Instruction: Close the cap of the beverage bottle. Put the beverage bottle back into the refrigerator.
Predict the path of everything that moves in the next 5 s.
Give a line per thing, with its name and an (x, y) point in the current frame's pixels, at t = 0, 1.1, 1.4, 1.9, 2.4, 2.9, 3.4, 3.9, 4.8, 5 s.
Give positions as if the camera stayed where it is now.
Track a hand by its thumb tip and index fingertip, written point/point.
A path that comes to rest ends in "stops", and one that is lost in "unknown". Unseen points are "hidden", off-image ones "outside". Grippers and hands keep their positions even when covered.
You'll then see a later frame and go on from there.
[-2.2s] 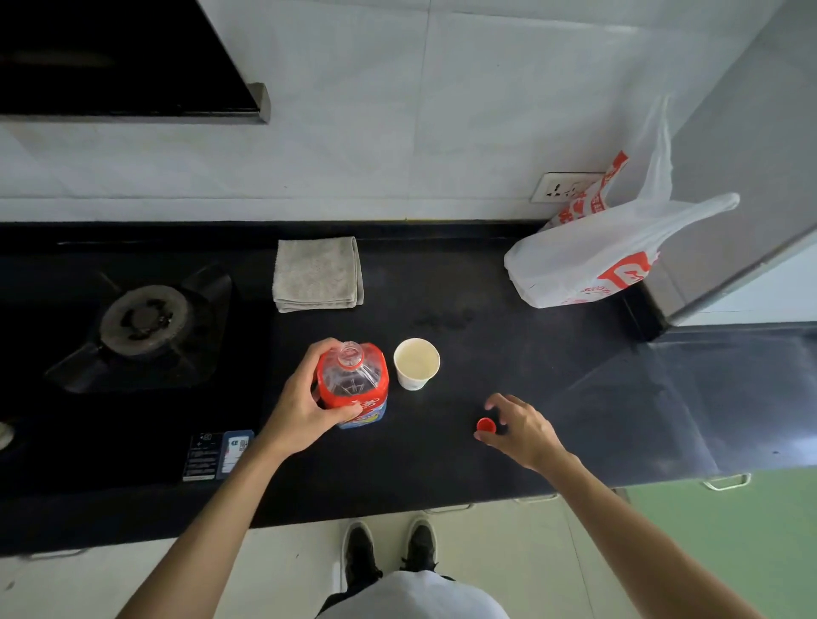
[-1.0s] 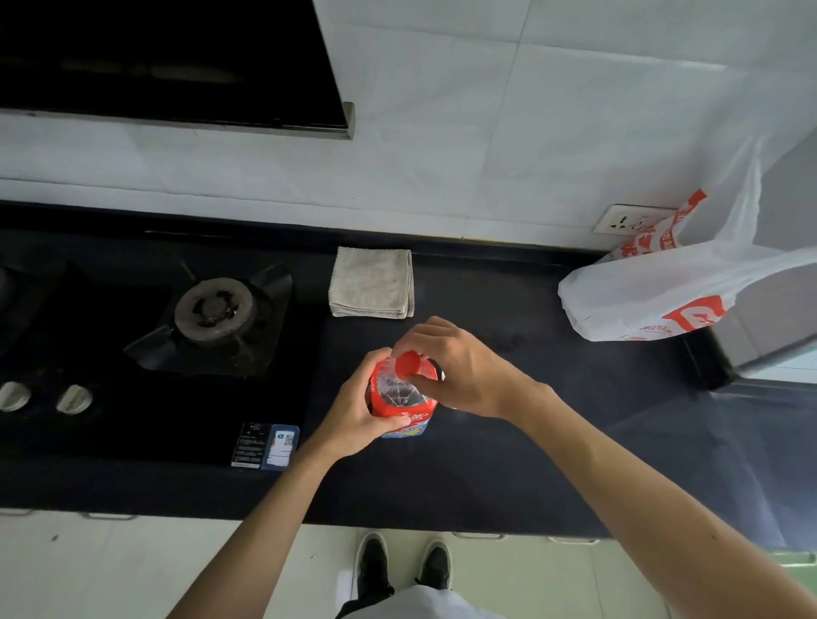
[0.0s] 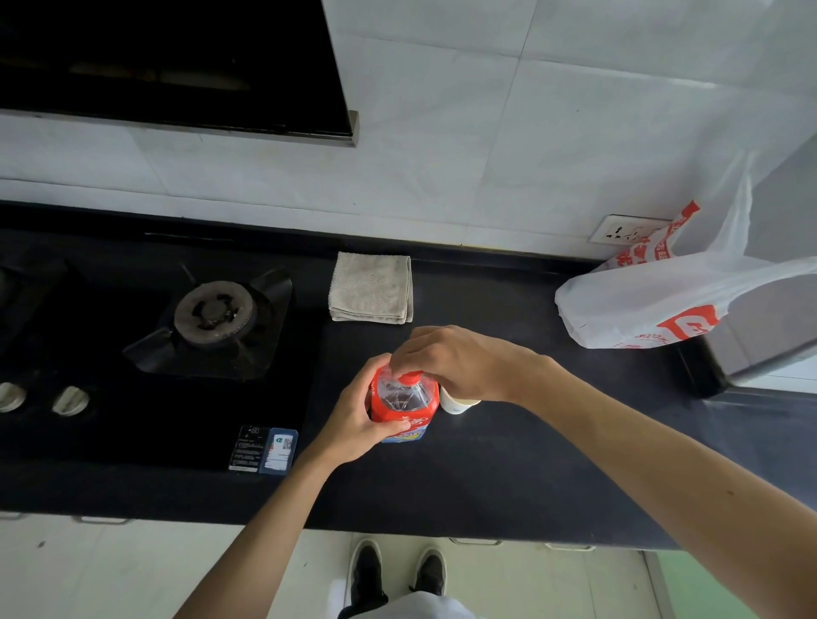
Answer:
red bottle cap: (410, 376) (404, 369) (409, 376) (409, 369) (411, 372) (414, 371) (404, 377) (410, 211) outside hidden
iced tea bottle with red label: (403, 403) (403, 404) (404, 405) (404, 404) (405, 404) (406, 402) (401, 402) (393, 298) (438, 221) (298, 268)
left hand: (410, 424)/(395, 361) (412, 421)/(401, 359) (414, 421)/(402, 363) (413, 422)/(403, 359) (411, 424)/(400, 359) (414, 424)/(404, 362) (404, 437)/(390, 357) (370, 367)/(359, 297) (240, 255)/(322, 247) (10, 362)/(220, 324)
right hand: (415, 377)/(393, 368) (384, 362)/(424, 359) (399, 386)/(387, 351) (391, 366)/(439, 367) (399, 380)/(406, 352) (401, 401)/(418, 363) (390, 425)/(398, 364) (388, 312)/(405, 224) (452, 178)/outside (300, 239)/outside

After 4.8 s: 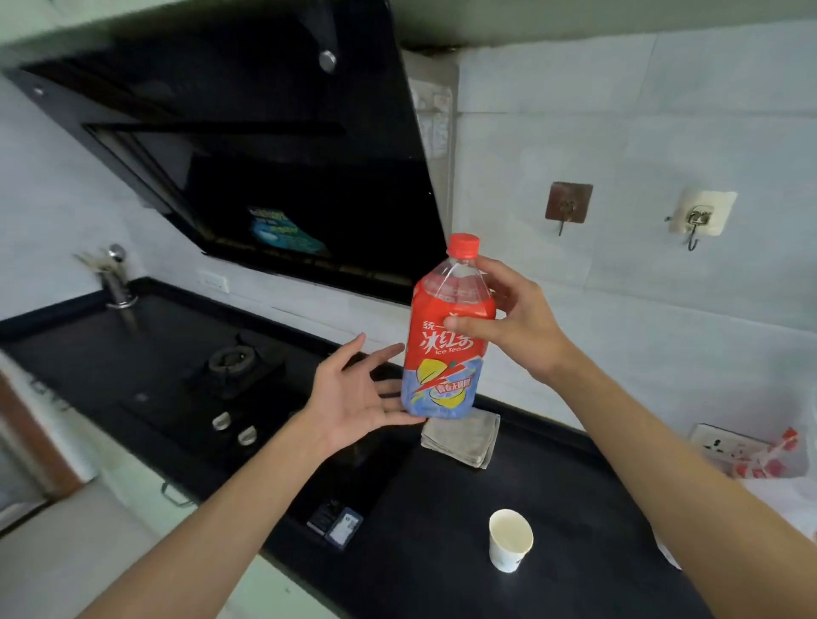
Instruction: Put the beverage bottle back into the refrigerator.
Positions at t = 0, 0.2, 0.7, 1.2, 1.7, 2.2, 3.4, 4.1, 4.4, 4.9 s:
red bottle cap: (463, 245) (393, 234) outside hidden hidden hidden hidden hidden hidden hidden
iced tea bottle with red label: (448, 338) (390, 333) outside outside hidden hidden hidden hidden hidden hidden
left hand: (375, 338)/(411, 352) (304, 346)/(356, 370) outside/(1, 441) unknown
right hand: (451, 322)/(460, 266) (390, 321)/(396, 257) outside unknown

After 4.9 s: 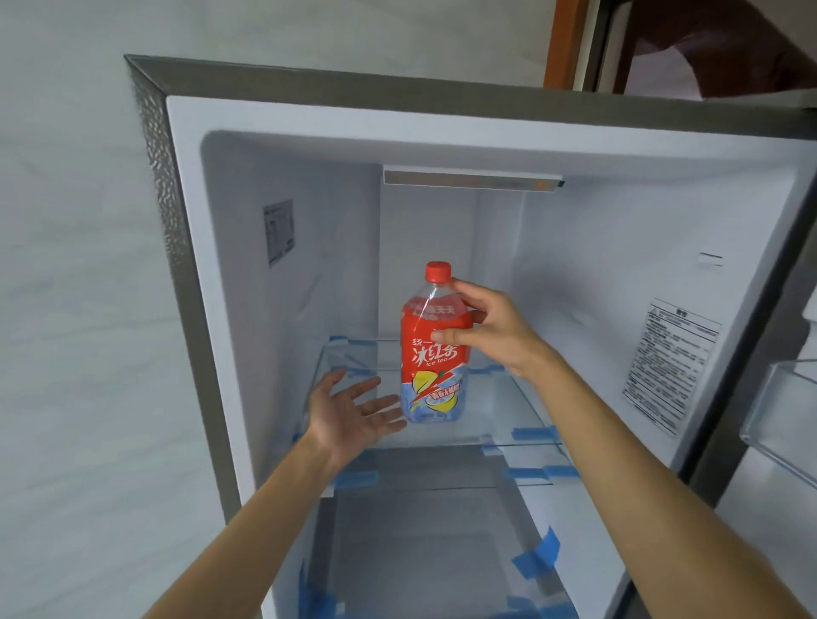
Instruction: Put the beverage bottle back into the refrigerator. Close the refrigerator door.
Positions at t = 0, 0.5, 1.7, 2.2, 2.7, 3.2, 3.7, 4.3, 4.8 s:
iced tea bottle with red label: (434, 351) (428, 349) (419, 343) stops
left hand: (355, 370)/(386, 383) (364, 360)/(388, 371) (388, 358)/(390, 364) (390, 445)/(374, 398) (351, 567)/(345, 489) outside/(331, 576) outside unknown
right hand: (432, 335)/(436, 286) (428, 333)/(433, 293) (417, 325)/(450, 286) (414, 440)/(437, 380) (408, 588)/(445, 487) outside outside unknown

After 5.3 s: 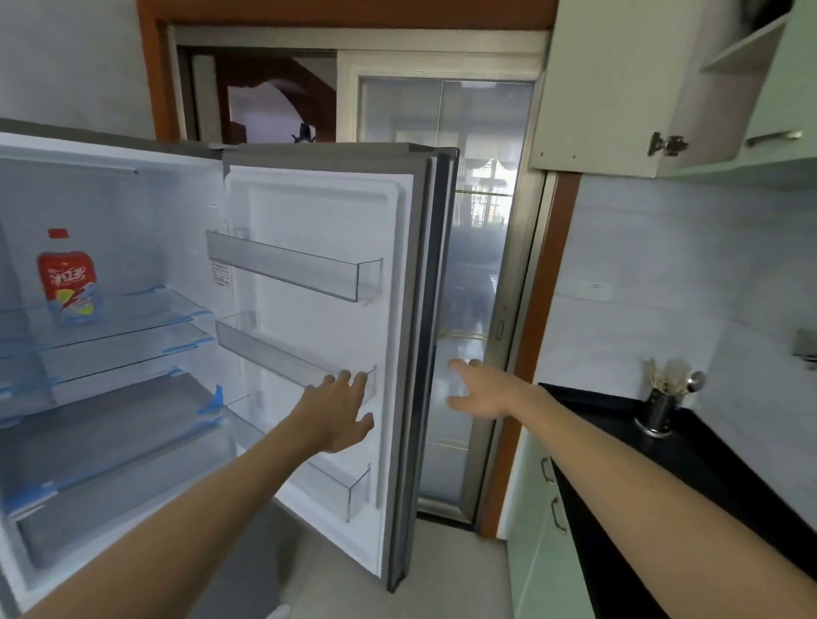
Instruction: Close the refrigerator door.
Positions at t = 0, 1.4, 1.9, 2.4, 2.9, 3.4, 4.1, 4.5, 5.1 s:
grey refrigerator door: (332, 345) (330, 348) (260, 365) (171, 377) (125, 346) (119, 304) (95, 274) (72, 260) (36, 244)
left hand: (373, 412)/(362, 373) (391, 264)/(370, 212) (271, 267)/(216, 183) (101, 264)/(25, 166) outside outside outside outside outside
right hand: (445, 397)/(446, 357) (407, 275)/(401, 213) (293, 263)/(294, 186) (128, 274)/(123, 176) outside outside outside outside outside

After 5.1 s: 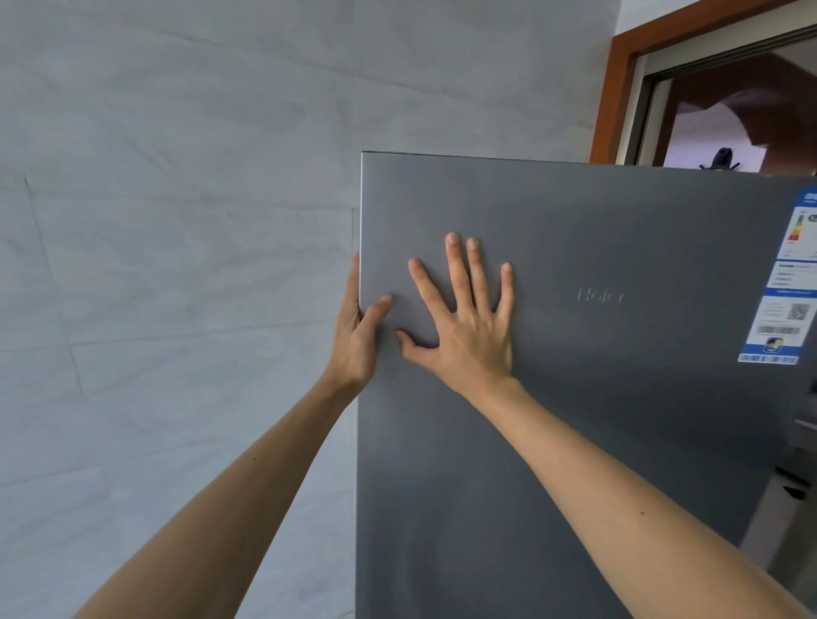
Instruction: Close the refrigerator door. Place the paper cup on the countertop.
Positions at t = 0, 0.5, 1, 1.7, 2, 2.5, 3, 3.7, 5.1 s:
grey refrigerator door: (568, 402) (670, 547) outside outside outside outside outside hidden hidden
left hand: (388, 301)/(372, 261) (388, 344)/(363, 288) (391, 528)/(372, 449) (586, 594)/(564, 502) outside/(629, 523) outside unknown
right hand: (404, 322)/(422, 255) (420, 348)/(428, 282) (486, 513)/(488, 439) outside/(690, 520) outside/(806, 600) outside unknown

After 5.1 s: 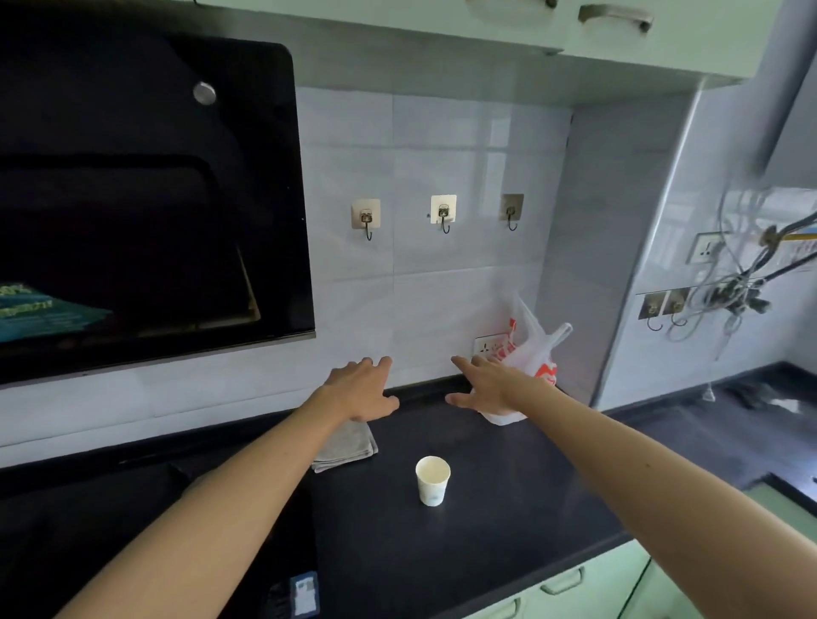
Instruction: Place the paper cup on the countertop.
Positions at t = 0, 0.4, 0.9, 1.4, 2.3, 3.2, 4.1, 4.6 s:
white paper cup: (433, 480) (433, 480) (433, 480) (433, 480) (432, 477) (421, 420) (333, 415) (215, 482)
left hand: (393, 398)/(386, 362) (390, 417)/(387, 386) (396, 443)/(388, 419) (406, 478)/(392, 450) (416, 496)/(400, 469) (379, 423)/(398, 430) (276, 435)/(306, 434) (130, 524)/(181, 510)
right hand: (446, 395)/(455, 358) (451, 405)/(461, 370) (456, 412)/(462, 385) (451, 447)/(449, 418) (433, 496)/(430, 455) (419, 433)/(419, 405) (330, 428)/(326, 390) (209, 503)/(205, 446)

